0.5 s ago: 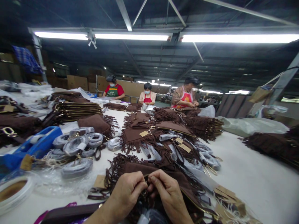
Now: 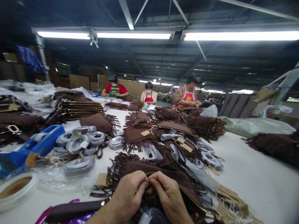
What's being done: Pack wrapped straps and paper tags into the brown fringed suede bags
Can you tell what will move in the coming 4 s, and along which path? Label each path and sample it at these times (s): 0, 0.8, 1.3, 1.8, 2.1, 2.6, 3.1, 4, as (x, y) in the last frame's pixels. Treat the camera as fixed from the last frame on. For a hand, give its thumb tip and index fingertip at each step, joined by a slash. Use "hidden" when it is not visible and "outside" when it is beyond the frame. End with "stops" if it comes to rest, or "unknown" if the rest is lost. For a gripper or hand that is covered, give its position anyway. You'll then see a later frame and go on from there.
right hand: (151, 177)/(148, 187) (151, 179)/(148, 188) (153, 182)/(150, 192) (150, 181)/(148, 191) (151, 180)/(149, 191) (151, 182)/(148, 190) (152, 183)/(152, 195) (150, 181)/(149, 192)

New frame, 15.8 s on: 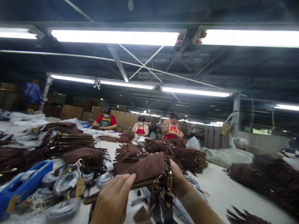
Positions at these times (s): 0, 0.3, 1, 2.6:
brown fringed suede bag: (138, 174) outside outside (131, 216)
left hand: (124, 191)/(135, 175) (125, 222)/(134, 216) outside outside/(94, 218)
right hand: (156, 159)/(153, 162) (156, 204)/(152, 215) (154, 215)/(152, 213) outside

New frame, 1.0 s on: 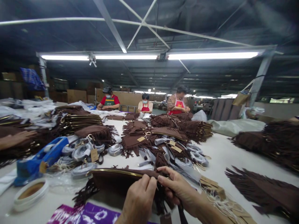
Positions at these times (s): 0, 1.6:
brown fringed suede bag: (126, 184) (139, 174)
left hand: (152, 187)/(156, 183) (98, 185)/(108, 176)
right hand: (157, 174)/(156, 171) (110, 182)/(108, 183)

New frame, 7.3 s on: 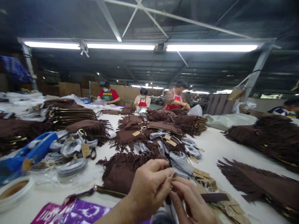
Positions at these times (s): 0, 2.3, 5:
brown fringed suede bag: (131, 174) (139, 174) (140, 175)
coiled plastic-wrapped strap: (163, 216) outside outside
left hand: (170, 178)/(178, 177) (155, 184)/(164, 180) (159, 176)/(164, 179)
right hand: (171, 191)/(168, 182) (162, 177)/(166, 189) (167, 181)/(164, 185)

